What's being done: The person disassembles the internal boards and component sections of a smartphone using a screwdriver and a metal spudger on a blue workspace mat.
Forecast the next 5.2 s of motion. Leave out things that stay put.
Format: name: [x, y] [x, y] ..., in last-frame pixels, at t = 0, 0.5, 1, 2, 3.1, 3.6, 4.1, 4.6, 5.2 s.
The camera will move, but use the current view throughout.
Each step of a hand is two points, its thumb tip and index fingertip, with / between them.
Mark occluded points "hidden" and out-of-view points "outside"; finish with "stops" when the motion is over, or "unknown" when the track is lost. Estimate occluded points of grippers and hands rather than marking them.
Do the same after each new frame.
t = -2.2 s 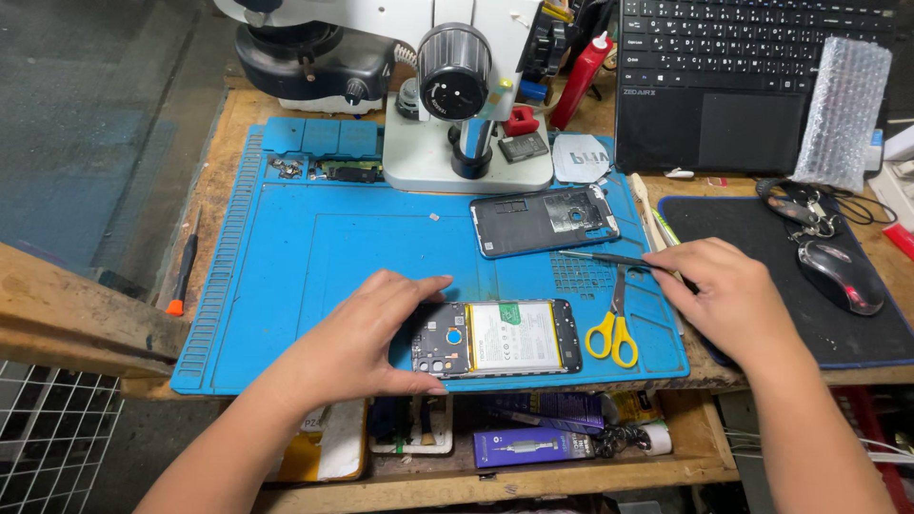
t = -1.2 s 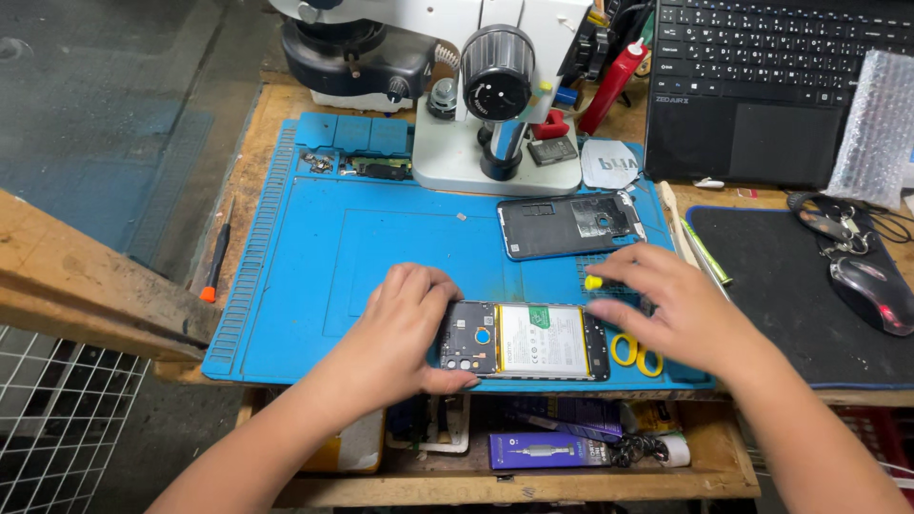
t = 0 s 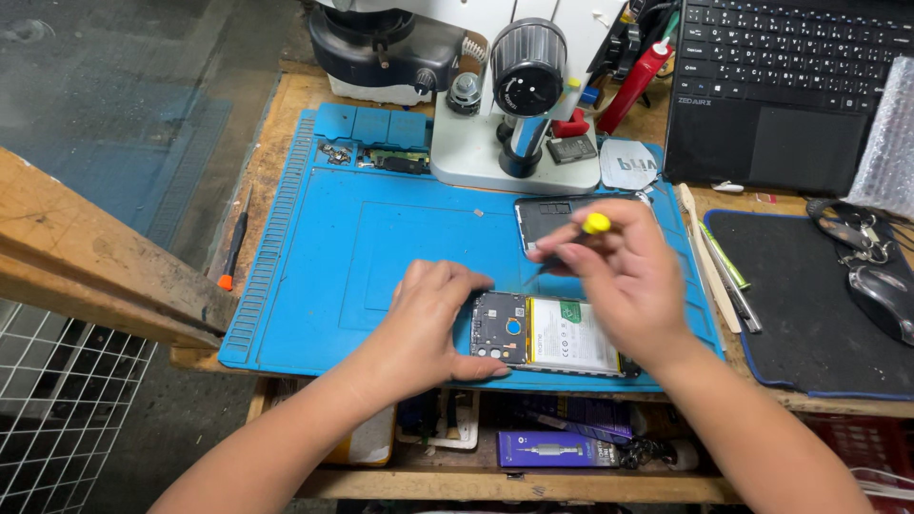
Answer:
black screwdriver with yellow cap: [567, 250] [516, 264] [503, 260] [499, 252] [496, 260] [494, 262] [503, 252] [500, 265] [519, 245]
left hand: [497, 372]/[487, 280] [497, 377]/[489, 264] [498, 375]/[485, 260] [494, 377]/[488, 268] [497, 280]/[484, 260] [499, 284]/[483, 265] [474, 288]/[485, 261] [475, 287]/[478, 272] [477, 290]/[487, 273]
right hand: [569, 247]/[577, 218] [521, 261]/[527, 225] [488, 280]/[496, 228] [488, 270]/[483, 238] [481, 283]/[478, 228] [486, 281]/[477, 227] [493, 272]/[491, 201] [499, 284]/[480, 239] [499, 266]/[512, 206]

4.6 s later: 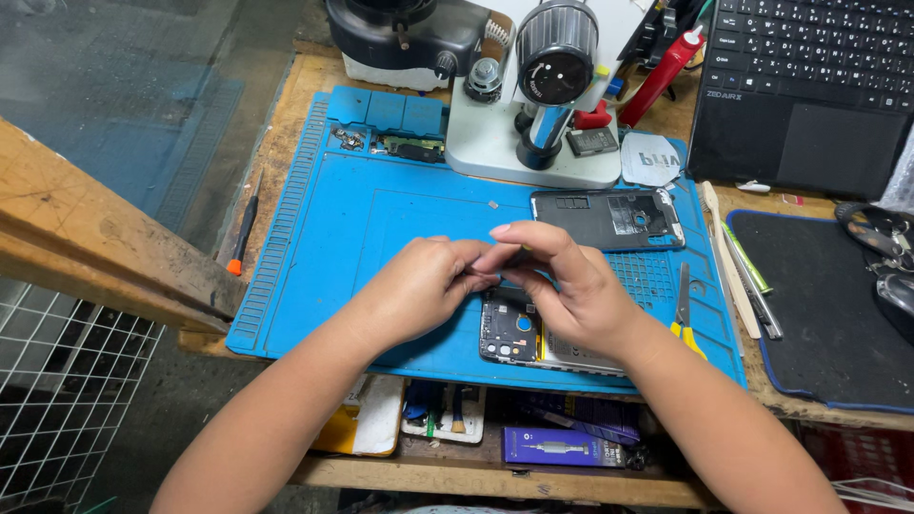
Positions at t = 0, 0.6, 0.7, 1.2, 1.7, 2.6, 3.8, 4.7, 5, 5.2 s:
black screwdriver with yellow cap: [517, 260] [537, 240] [553, 237] [686, 288] [681, 267] [500, 289] [498, 290] [502, 290] [505, 292] [514, 268]
left hand: [488, 281]/[491, 266] [491, 284]/[501, 268] [491, 291]/[495, 285] [503, 304]/[503, 261] [494, 372]/[512, 252] [495, 373]/[498, 222] [495, 376]/[484, 197] stops
right hand: [515, 280]/[498, 232] [515, 261]/[533, 200] [536, 244]/[560, 180] [655, 303]/[690, 282] [655, 286]/[655, 265] [514, 290]/[504, 281] [519, 283]/[494, 280] [515, 283]/[492, 279] [519, 285]/[497, 276] [530, 273]/[506, 263]

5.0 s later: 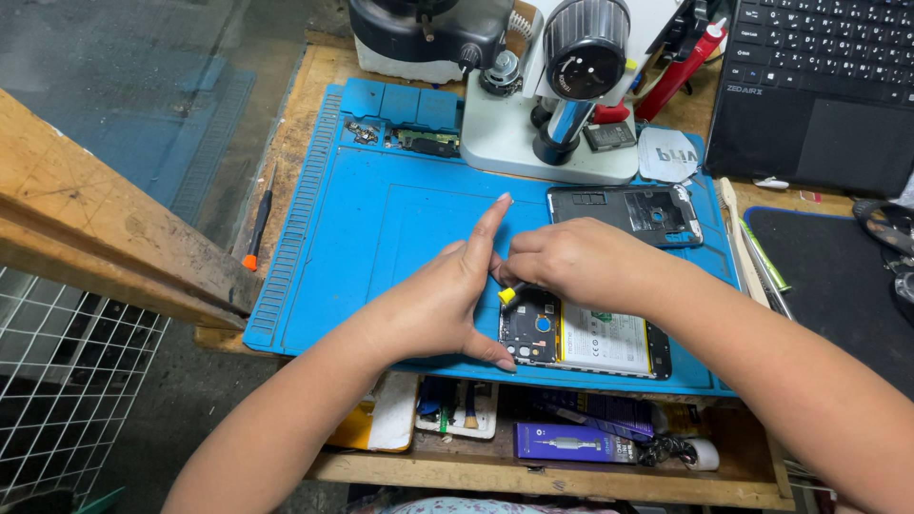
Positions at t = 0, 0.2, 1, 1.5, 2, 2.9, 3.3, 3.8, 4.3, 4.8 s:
black screwdriver with yellow cap: [518, 290] [527, 266] [579, 271] [596, 268] [560, 269] [563, 273] [560, 299] [554, 302] [611, 279] [572, 296]
left hand: [510, 374]/[502, 197] [512, 375]/[502, 194] [450, 266]/[472, 251] [508, 372]/[522, 255] [505, 371]/[520, 246] [507, 369]/[529, 239] [506, 371]/[529, 244] stops
right hand: [533, 283]/[510, 273] [543, 270]/[519, 261] [581, 280]/[544, 260] [565, 289]/[561, 264] [548, 281]/[563, 217] [549, 282]/[555, 218] [555, 304]/[560, 243] [547, 308]/[547, 247] [609, 285]/[629, 212] [569, 304]/[570, 237]

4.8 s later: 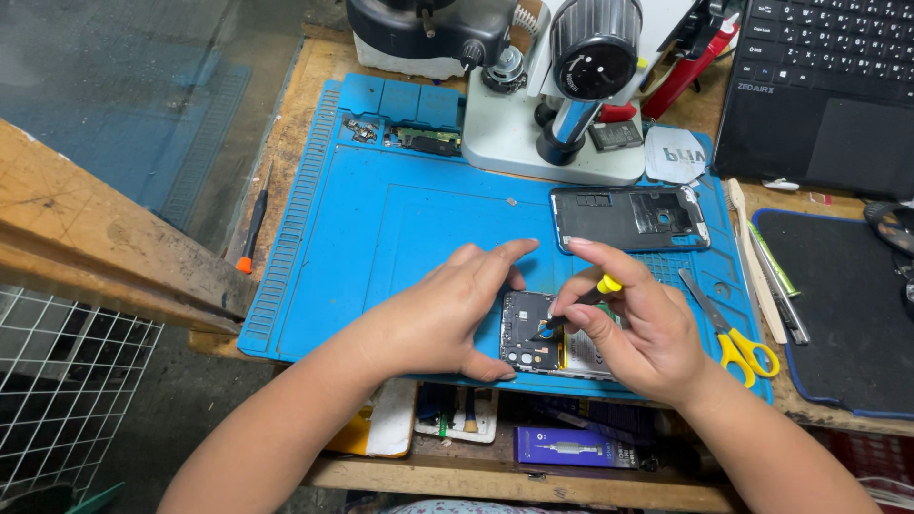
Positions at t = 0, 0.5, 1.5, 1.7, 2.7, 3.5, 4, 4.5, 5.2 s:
black screwdriver with yellow cap: [578, 304] [574, 313] [624, 360] [615, 382] [607, 398] [635, 376] [638, 377] [657, 355] [730, 338]
black motherboard cover plate: [528, 333] [528, 333] [531, 332] [531, 334] [539, 336] [473, 224] [472, 220] [390, 207] [396, 244]
left hand: [503, 379]/[534, 245] [502, 379]/[535, 244] [531, 386]/[541, 288] [534, 385]/[542, 291] [547, 379]/[554, 289] [502, 257]/[468, 192] [494, 245]/[452, 188] [414, 240]/[377, 153] [475, 302]/[493, 229]
right hand: [575, 313]/[577, 244] [571, 321]/[572, 257] [595, 352]/[583, 329] [603, 355]/[580, 336] [599, 356]/[576, 338] [615, 343]/[599, 324] [606, 337]/[604, 325] [623, 345]/[613, 321] [716, 338]/[671, 300]

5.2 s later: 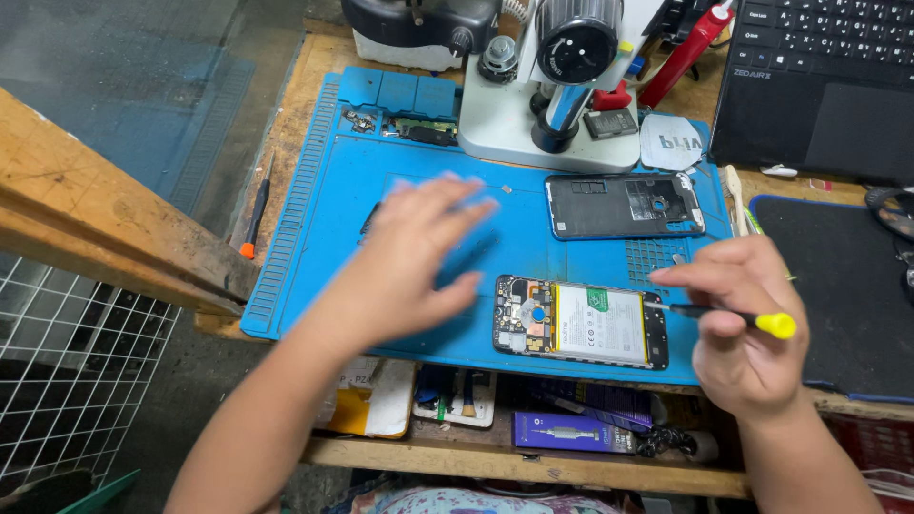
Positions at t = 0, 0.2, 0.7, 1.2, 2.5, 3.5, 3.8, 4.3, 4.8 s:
black screwdriver with yellow cap: [718, 316] [656, 300] [582, 303] [540, 303] [471, 212] [809, 325] [879, 371] [734, 380] [701, 288]
blue fingerprint sensor with orange flex cable: [538, 314] [538, 314] [538, 314] [538, 314] [464, 226] [397, 236] stops
left hand: [469, 287]/[487, 215] [545, 371]/[554, 302] [524, 368]/[534, 309] [522, 370]/[509, 311] [548, 370]/[517, 306] [541, 372]/[522, 307] [540, 376]/[541, 284] [514, 373]/[541, 291] [541, 375]/[562, 321]
right hand: [702, 315]/[661, 281] [614, 306]/[620, 303] [590, 310]/[564, 288] [566, 302]/[562, 290] [487, 224]/[484, 210] [765, 314]/[762, 290] [874, 380]/[835, 329] [696, 372]/[700, 344] [682, 299]/[743, 247]

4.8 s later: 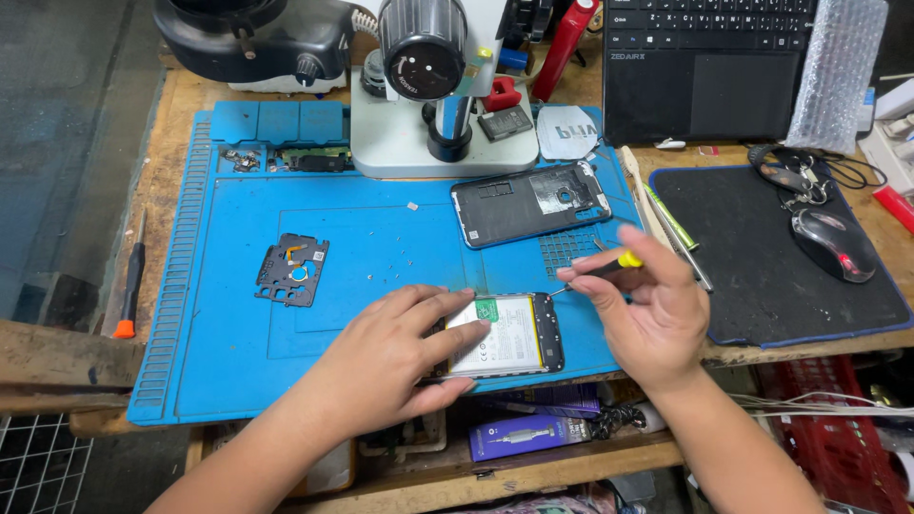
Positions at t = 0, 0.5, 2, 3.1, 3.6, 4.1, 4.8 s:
black screwdriver with yellow cap: [597, 273] [600, 272] [589, 270] [590, 276] [586, 273] [579, 275] [579, 283]
left hand: [466, 385]/[478, 326] [464, 385]/[477, 326] [478, 399]/[489, 350] [540, 373]/[537, 302] [538, 376]/[536, 309] [538, 375]/[533, 309] [537, 385]/[529, 312]
right hand: [585, 285]/[623, 229] [585, 283]/[621, 231] [565, 281]/[597, 244] [570, 279]/[593, 252] [570, 272]/[583, 232] [569, 304]/[593, 256] [572, 279]/[584, 247]

